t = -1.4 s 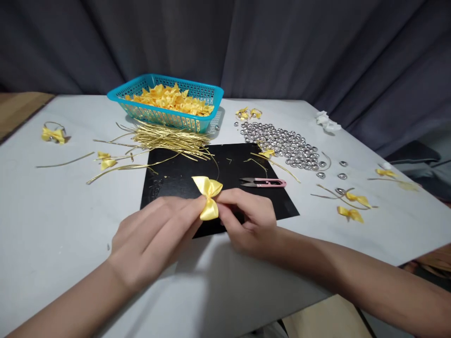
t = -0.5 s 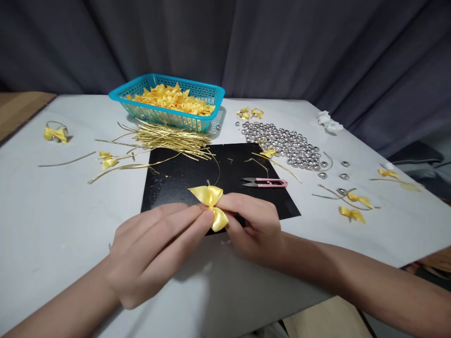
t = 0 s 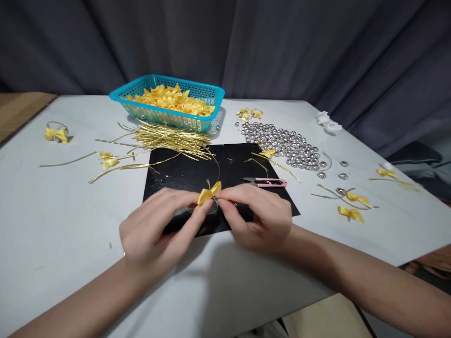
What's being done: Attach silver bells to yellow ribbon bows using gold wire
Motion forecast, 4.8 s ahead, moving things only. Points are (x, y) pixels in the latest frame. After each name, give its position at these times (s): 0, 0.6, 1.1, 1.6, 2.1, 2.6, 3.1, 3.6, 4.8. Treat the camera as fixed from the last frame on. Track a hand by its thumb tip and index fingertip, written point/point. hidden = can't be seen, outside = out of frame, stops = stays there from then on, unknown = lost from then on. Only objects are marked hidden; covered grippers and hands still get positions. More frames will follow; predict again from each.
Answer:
yellow ribbon bow: (210, 194) (212, 190) (216, 208) (215, 209) (213, 206) (214, 190) (216, 193) (228, 207) (205, 191)
long gold wire: (214, 208) (214, 209) hidden hidden hidden (221, 218) (215, 218) (236, 179) (248, 160)
left hand: (203, 202)/(209, 203) (206, 198)/(209, 198) (195, 237)/(221, 228) (194, 237)/(217, 229) (193, 223)/(215, 219) (210, 189)/(210, 190) (213, 193)/(211, 193) (219, 206)/(221, 208) (204, 190)/(195, 194)
right hand: (221, 200)/(217, 203) (227, 200)/(223, 207) (222, 213)/(216, 217) (222, 216)/(214, 219) (222, 214)/(212, 222) (213, 185)/(209, 192) (214, 190)/(213, 191) (246, 146)/(248, 149) (317, 111)/(330, 109)

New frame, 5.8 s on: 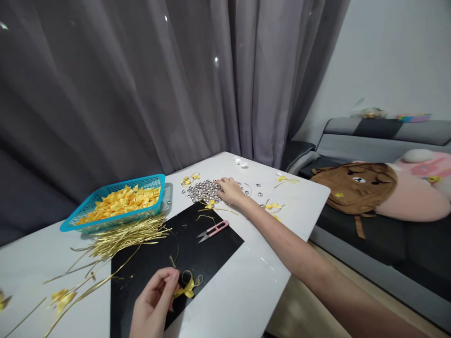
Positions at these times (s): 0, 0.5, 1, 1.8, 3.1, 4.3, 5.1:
small silver bell: hidden (214, 184) (164, 258) (166, 257) (166, 259) stops
left hand: (181, 271)/(178, 275) (177, 271)/(176, 277) (169, 268)/(169, 287) (169, 266)/(169, 280) (168, 266)/(168, 282) (173, 268)/(175, 278) (172, 270)/(174, 278)
right hand: (212, 189)/(212, 185) (210, 186)/(211, 184) (162, 261)/(165, 260) (165, 261)/(168, 262) (170, 262)/(170, 261) stops

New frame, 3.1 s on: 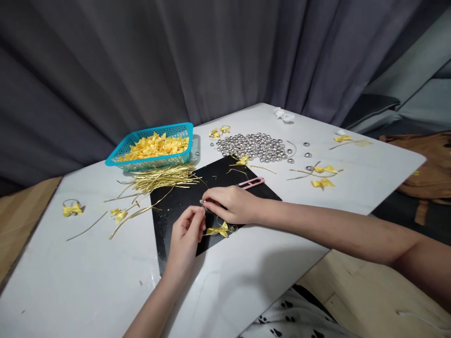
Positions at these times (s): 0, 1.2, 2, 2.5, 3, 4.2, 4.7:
left hand: (205, 208)/(204, 221) (210, 210)/(211, 219) (210, 212)/(211, 220) (212, 214)/(216, 221) (210, 211)/(211, 221) (207, 213)/(208, 222) (208, 213)/(209, 224)

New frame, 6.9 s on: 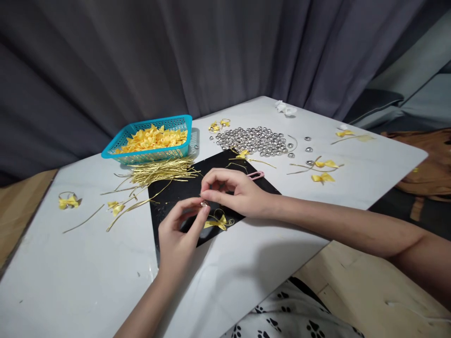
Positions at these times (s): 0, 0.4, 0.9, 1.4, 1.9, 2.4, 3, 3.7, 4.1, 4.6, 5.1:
long gold wire: (217, 212) (217, 213) (216, 212) (216, 212) (215, 187) (246, 159) (219, 178) (243, 161) (239, 178) (240, 211) hidden
small silver bell: (204, 205) (204, 208) (202, 202) (204, 210) (214, 213) (226, 206) (221, 213) (215, 222) (211, 217) (207, 214) (205, 214)
left hand: (206, 209)/(203, 204) (208, 208)/(205, 209) (205, 205)/(200, 202) (208, 213)/(205, 208) (212, 216)/(213, 222) (219, 219)/(222, 224) (232, 219)/(241, 222) (220, 220)/(223, 229) (220, 218)/(221, 227) (217, 213)/(215, 205) (216, 216)/(210, 197)
right hand: (201, 196)/(203, 197) (200, 201)/(203, 202) (200, 196)/(202, 197) (197, 199)/(204, 201) (216, 156)/(217, 164) (291, 88)/(287, 131) (206, 110)/(200, 115) (268, 88)/(270, 91) (267, 120)/(269, 123) (222, 189)/(229, 191) (205, 216)/(209, 213)

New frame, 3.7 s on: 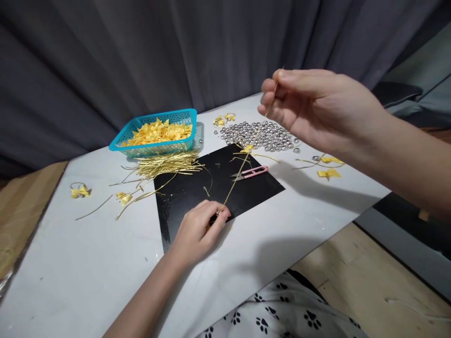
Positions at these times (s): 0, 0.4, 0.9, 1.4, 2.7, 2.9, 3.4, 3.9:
long gold wire: (248, 154) (244, 171) (244, 202) hidden (240, 205) (248, 189) (252, 177) (259, 171)
small silver bell: (219, 213) (215, 209) (211, 205) (209, 206) (213, 198) (216, 203) (221, 207) (213, 204)
left hand: (225, 211)/(226, 220) (224, 210)/(225, 219) (221, 205)/(219, 197) (221, 208)/(215, 190) (217, 203)/(217, 203) (220, 207)/(219, 209) (223, 211)/(220, 219) (216, 207)/(214, 213)
right hand: (277, 79)/(278, 81) (274, 112)/(276, 115) (227, 181)/(233, 184) (209, 207)/(214, 205) (212, 190)/(220, 188) (228, 160)/(240, 159) (261, 123)/(275, 121) (310, 98)/(306, 102)

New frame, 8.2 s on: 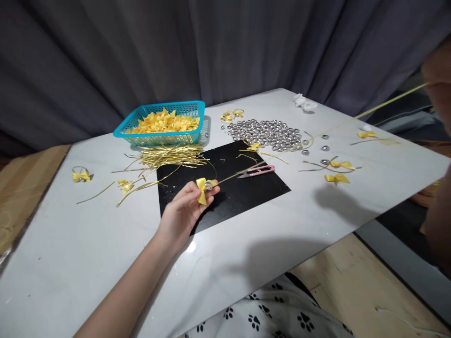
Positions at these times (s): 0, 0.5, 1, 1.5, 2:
yellow ribbon bow: (203, 190) (206, 182) (213, 187) (214, 195) (192, 206)
long gold wire: hidden hidden hidden (230, 196) (231, 208)
small silver bell: (209, 186) (209, 188) (203, 195) (197, 203) (191, 212)
left hand: (203, 192)/(200, 192) (207, 184)/(203, 189) (210, 188)/(212, 193) (211, 190)/(206, 201) (199, 190)/(195, 202)

